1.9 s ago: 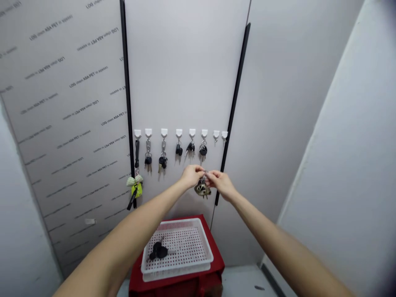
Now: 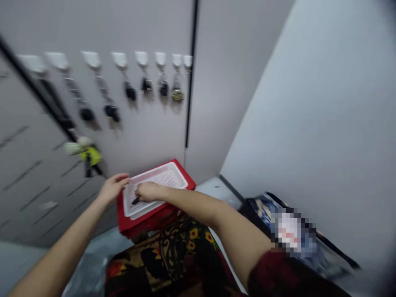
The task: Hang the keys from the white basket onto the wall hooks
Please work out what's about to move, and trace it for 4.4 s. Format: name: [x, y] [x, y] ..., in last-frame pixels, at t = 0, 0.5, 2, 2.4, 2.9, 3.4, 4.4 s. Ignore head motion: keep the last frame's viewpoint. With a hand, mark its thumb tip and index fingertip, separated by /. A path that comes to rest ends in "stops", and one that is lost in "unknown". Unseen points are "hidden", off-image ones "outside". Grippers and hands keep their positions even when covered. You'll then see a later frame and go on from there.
black strap keychain with neon green charm: [84, 148] [84, 148] [84, 148] [84, 148] [84, 148] [90, 131] [94, 149]
slim key bunch with silver clip: [84, 109] [84, 109] [84, 109] [84, 109] [84, 109] [77, 101] [84, 99]
thick key bunch with silver clip: [110, 108] [110, 108] [110, 108] [110, 108] [110, 108] [111, 109] [130, 142]
black-headed key bunch: [137, 199] [166, 168] [189, 84] stops
left hand: [133, 178]/[133, 176] [166, 166]/[166, 164] [157, 134]/[156, 126] [104, 124]/[59, 88] [85, 117]/[54, 89] [84, 108]/[72, 99] [73, 87]/[83, 102]
right hand: [141, 199]/[140, 199] [165, 164]/[164, 166] [186, 107]/[184, 104] [117, 125]/[121, 80] [91, 113]/[87, 90] [93, 91]/[102, 99] [121, 129]/[127, 133]

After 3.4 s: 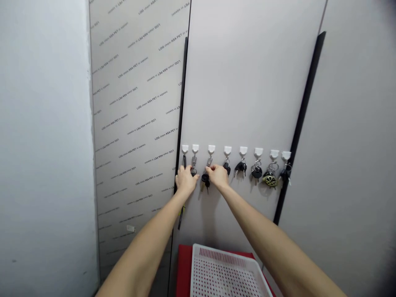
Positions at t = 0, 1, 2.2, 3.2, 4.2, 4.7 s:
black strap keychain with neon green charm: [184, 186] [191, 207] [220, 291] [224, 295] stops
slim key bunch with silver clip: [194, 169] [206, 175] [212, 273] hidden hidden hidden
thick key bunch with silver clip: [206, 177] [221, 216] [224, 274] hidden hidden hidden
small black key bunch: [227, 168] [227, 168] [227, 168] [227, 152] hidden hidden
splayed black key bunch: [241, 167] [241, 167] [241, 167] [243, 156] [250, 284] hidden
left hand: [198, 175]/[192, 168] [207, 169]/[205, 177] [214, 263]/[214, 262] [232, 154]/[228, 155] unknown
right hand: [207, 167]/[208, 171] [222, 204]/[225, 209] [242, 213]/[237, 212] [252, 157]/[251, 158] [258, 289]/[251, 278] [286, 175]/[296, 172]

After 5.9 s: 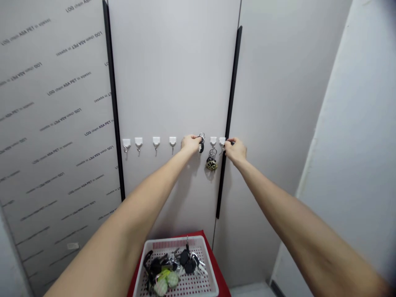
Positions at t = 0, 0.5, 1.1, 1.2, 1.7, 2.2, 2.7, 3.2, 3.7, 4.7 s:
black strap keychain with neon green charm: [163, 279] [163, 279] [163, 279] [163, 279] [163, 279] [163, 279] [163, 279] [163, 279] [163, 279] [152, 287]
round-headed black keys on ring: [201, 145] [185, 248] hidden hidden hidden hidden hidden hidden hidden hidden
keys with round gold pendant: [211, 163] [211, 163] [210, 163] [210, 164] [210, 172] [185, 260] stops
black-headed key bunch: [228, 144] [191, 247] hidden hidden hidden hidden hidden hidden hidden hidden
left hand: [201, 140]/[201, 142] [185, 240]/[188, 241] [178, 262]/[184, 254] [176, 263]/[181, 254] [165, 256]/[168, 250] [157, 262]/[158, 254] [157, 231]/[158, 248] [148, 185]/[163, 210] [144, 200]/[148, 230] [148, 254]/[148, 263]
right hand: [225, 144]/[225, 142] [192, 247]/[187, 243] [210, 156]/[214, 156] [208, 156]/[212, 158] [206, 165]/[208, 169] [183, 250]/[185, 253] [178, 261]/[183, 259] [175, 187]/[172, 210] [163, 201]/[162, 226] [153, 265]/[149, 267]

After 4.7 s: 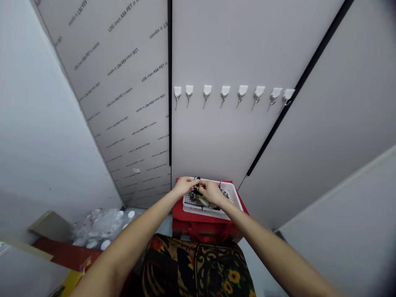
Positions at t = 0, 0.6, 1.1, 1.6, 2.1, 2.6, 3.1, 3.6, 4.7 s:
black strap keychain with neon green charm: [200, 198] [193, 170] [173, 133] [174, 139] stops
slim key bunch with silver clip: hidden hidden hidden hidden [195, 192] [196, 188] [198, 177] [198, 174] [197, 162]
left hand: [198, 180]/[197, 185] [201, 141]/[202, 145] [178, 101]/[176, 108] [177, 114]/[178, 117] [182, 160]/[183, 156] [190, 183]/[191, 182] [196, 173]/[197, 177] [198, 163]/[197, 162] [193, 142]/[197, 137]
right hand: [201, 187]/[196, 188] [204, 134]/[199, 139] [178, 96]/[179, 101] [181, 112]/[182, 113] [200, 196]/[200, 193] [196, 189]/[198, 190] [200, 179]/[202, 179] [198, 179]/[196, 173] [194, 149]/[192, 153]

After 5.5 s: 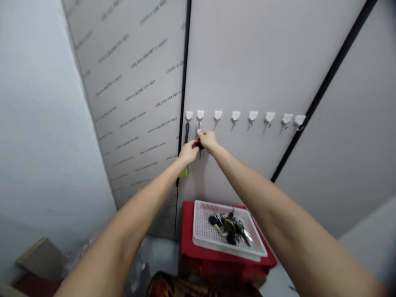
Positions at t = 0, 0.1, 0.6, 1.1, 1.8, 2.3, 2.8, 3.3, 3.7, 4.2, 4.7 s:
thick key bunch with silver clip: [214, 221] [214, 221] [218, 222] [217, 210] [214, 200] [214, 194] [216, 142] [214, 142] stops
keys with round gold pendant: [230, 225] [230, 225] [230, 225] [230, 225] [230, 225] [230, 225] [230, 225] [230, 225] [230, 225] [235, 215] [236, 199]
left hand: [197, 148]/[201, 142] [198, 149]/[201, 143] [197, 173]/[199, 167] [208, 215]/[209, 208] [212, 206]/[212, 204] [213, 174]/[216, 166] [214, 145]/[216, 137] [211, 154]/[211, 148] [214, 209]/[215, 205] [221, 227]/[222, 222] [231, 219]/[230, 212]
right hand: [197, 131]/[196, 139] [199, 135]/[198, 140] [222, 216]/[216, 215] [220, 205]/[219, 208] [220, 195]/[221, 197] [214, 183]/[210, 186] [215, 129]/[213, 135] [219, 145]/[217, 146] [235, 224]/[231, 221] [236, 214]/[239, 218] [238, 194]/[242, 196]

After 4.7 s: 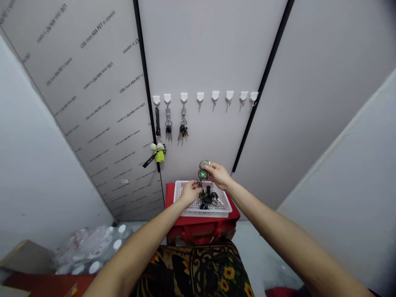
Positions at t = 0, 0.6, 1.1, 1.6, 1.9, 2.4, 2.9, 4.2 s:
keys with round gold pendant: [204, 172] [202, 179] [194, 181] [197, 173] [196, 146] [199, 122] stops
left hand: [202, 189]/[201, 184] [195, 181]/[197, 180] [188, 174]/[192, 172] [184, 170]/[187, 167] [187, 147]/[190, 139] [192, 125]/[193, 120] [195, 150]/[197, 145] [201, 189]/[201, 182]
right hand: [203, 167]/[207, 168] [207, 170]/[208, 164] [196, 176]/[194, 170] [196, 165]/[195, 168] [200, 129]/[199, 132] [200, 105]/[200, 106] [209, 137]/[206, 134] [204, 175]/[207, 181]

